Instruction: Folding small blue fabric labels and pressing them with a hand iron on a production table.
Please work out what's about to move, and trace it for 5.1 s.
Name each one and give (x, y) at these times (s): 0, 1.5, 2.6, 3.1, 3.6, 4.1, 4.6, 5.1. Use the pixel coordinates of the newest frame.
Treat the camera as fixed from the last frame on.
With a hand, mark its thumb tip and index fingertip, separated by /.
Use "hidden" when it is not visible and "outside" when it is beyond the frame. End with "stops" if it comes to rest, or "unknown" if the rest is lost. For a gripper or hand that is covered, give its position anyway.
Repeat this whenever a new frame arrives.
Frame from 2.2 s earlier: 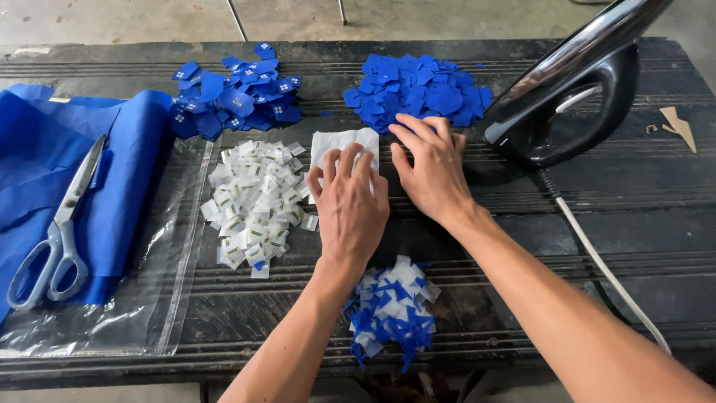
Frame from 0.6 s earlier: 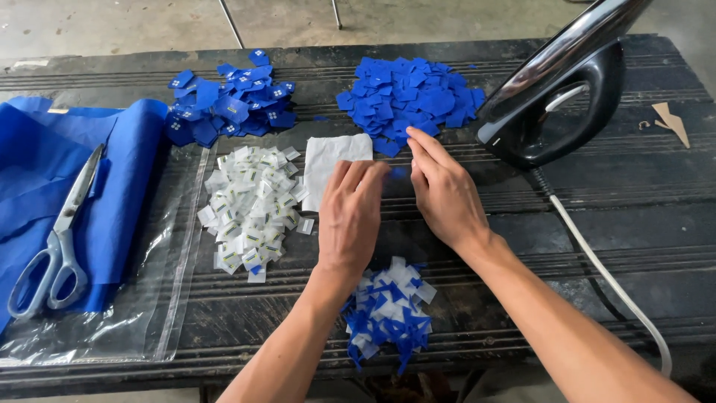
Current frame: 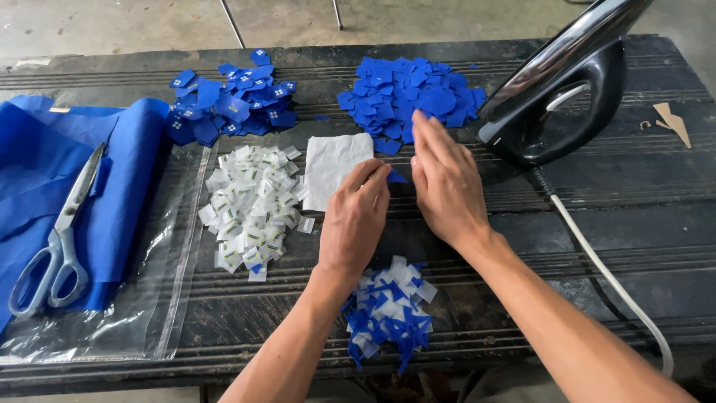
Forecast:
white pressing cloth: (333, 166) (325, 149) (329, 158) stops
left hand: (384, 180)/(390, 166) (352, 183)/(352, 160) (280, 206)/(262, 184) (276, 193)/(268, 179) (286, 180)/(277, 179) (287, 182)/(281, 178) (289, 179)/(281, 184) (271, 175)/(265, 167)
right hand: (415, 160)/(412, 126) (401, 185)/(398, 172) (405, 183)/(402, 173) stops

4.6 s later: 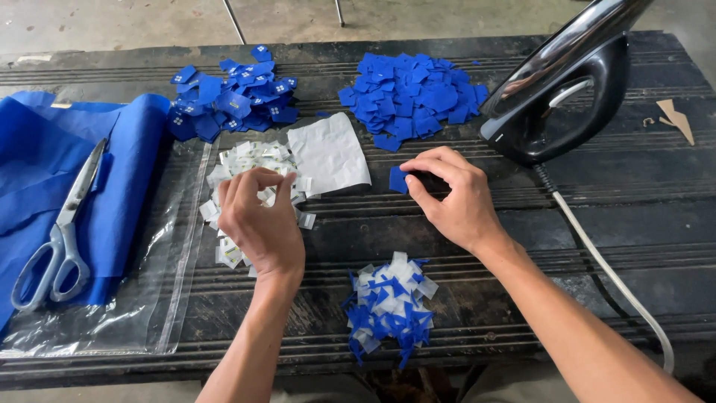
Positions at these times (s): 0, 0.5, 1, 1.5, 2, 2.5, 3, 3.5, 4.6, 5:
small translucent logo label: hidden hidden hidden (339, 163) (401, 164) (407, 171) (403, 173) (406, 170) (406, 166) (400, 172)
left hand: (289, 175)/(281, 180) (271, 171)/(265, 163) (286, 171)/(274, 175) (346, 163)/(338, 153) (403, 173)/(397, 143) (397, 179)/(387, 144) (396, 177)/(379, 140) (402, 168)/(387, 139) (385, 188)/(390, 176) (385, 188)/(391, 177)
right hand: (406, 178)/(402, 170) (405, 177)/(403, 169) (407, 177)/(403, 169) (402, 182)/(405, 170) (404, 178)/(406, 151) (403, 175)/(398, 158) (401, 175)/(397, 165) (404, 176)/(403, 160) (407, 174)/(408, 159) (398, 178)/(401, 163)

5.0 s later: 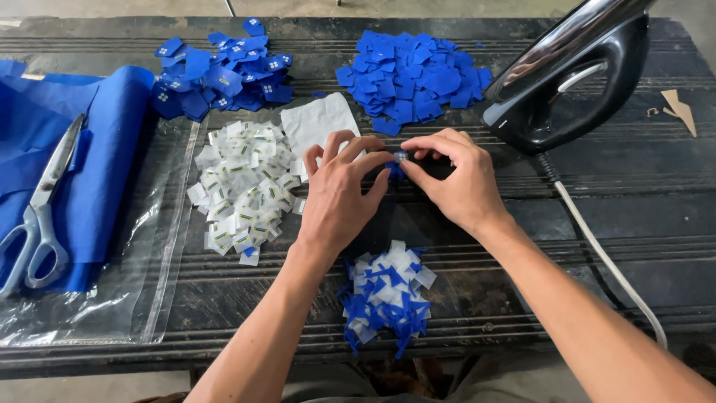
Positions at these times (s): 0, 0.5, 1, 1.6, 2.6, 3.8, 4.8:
left hand: (386, 172)/(393, 161) (385, 174)/(392, 162) (386, 174)/(391, 163) (386, 174)/(391, 163) (385, 170)/(390, 160) (389, 174)/(391, 163) (345, 175)/(343, 130)

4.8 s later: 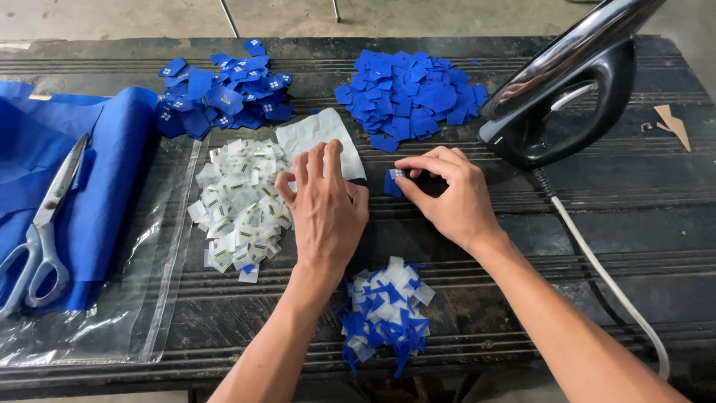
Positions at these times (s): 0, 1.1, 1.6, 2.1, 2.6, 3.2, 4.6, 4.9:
white pressing cloth: (319, 141) (340, 125) (366, 138) (400, 166) (395, 156) (393, 174) (391, 186) (392, 186)
left hand: (343, 193)/(341, 150) (314, 167)/(325, 141) (332, 171)/(351, 166) (365, 172)/(385, 181) (332, 177)/(363, 161) (355, 166)/(356, 149) (390, 194)/(387, 171) (387, 191)/(387, 167)
right hand: (397, 179)/(398, 164) (410, 164)/(416, 142) (425, 151)/(417, 146) (465, 134)/(423, 152) (430, 153)/(433, 154) (419, 170)/(428, 171) (399, 183)/(409, 162) (402, 183)/(409, 161)

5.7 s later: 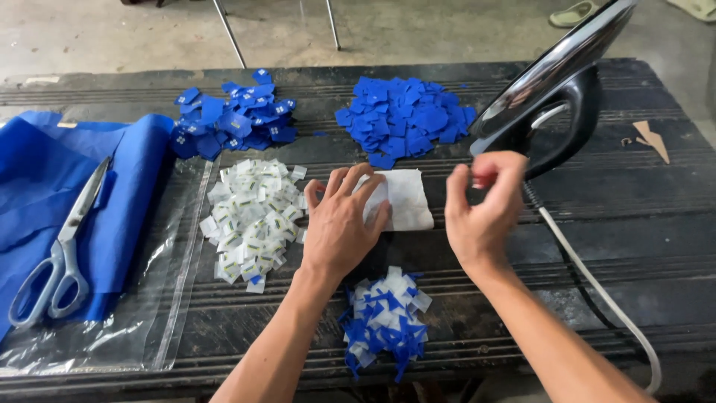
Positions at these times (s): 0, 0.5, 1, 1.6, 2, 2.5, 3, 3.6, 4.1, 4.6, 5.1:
black and chrome hand iron: (546, 101) (546, 101) (538, 100) (496, 178) (508, 184) (504, 184) (504, 188) (502, 184) (509, 145) (519, 99) (535, 107)
right hand: (468, 165)/(478, 171) (541, 124)/(579, 152) (567, 113)/(577, 126) (466, 131)/(495, 142) (469, 156)/(504, 161) (458, 167)/(491, 167) (456, 171)/(493, 171) (454, 166)/(490, 168) (494, 94)/(516, 106) (581, 74)/(560, 100) (597, 98)/(571, 123)

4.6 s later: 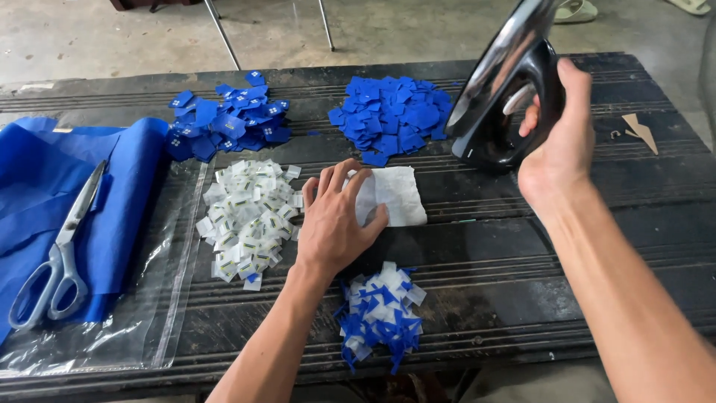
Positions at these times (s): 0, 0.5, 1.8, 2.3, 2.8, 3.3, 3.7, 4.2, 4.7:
white pressing cloth: (387, 197) (387, 197) (386, 180) (381, 166) (374, 187) (352, 187) (352, 195) (352, 195) (320, 164)
small blue fabric piece: hidden hidden hidden (387, 189) (394, 205) (394, 197) stops
black and chrome hand iron: (506, 92) (522, 99) stops
left hand: (384, 207)/(371, 176) (384, 206)/(372, 175) (379, 200)/(378, 196) (363, 183)/(367, 182) (389, 194)/(362, 182) (360, 185)/(349, 161) (348, 188)/(349, 163) (340, 189)/(341, 157) (298, 157)/(275, 128)
right hand: (564, 65)/(545, 92) (580, 89)/(557, 115) (440, 168)/(438, 164) (401, 193)/(390, 190) (396, 200)/(406, 200) (394, 196)/(397, 186) stops

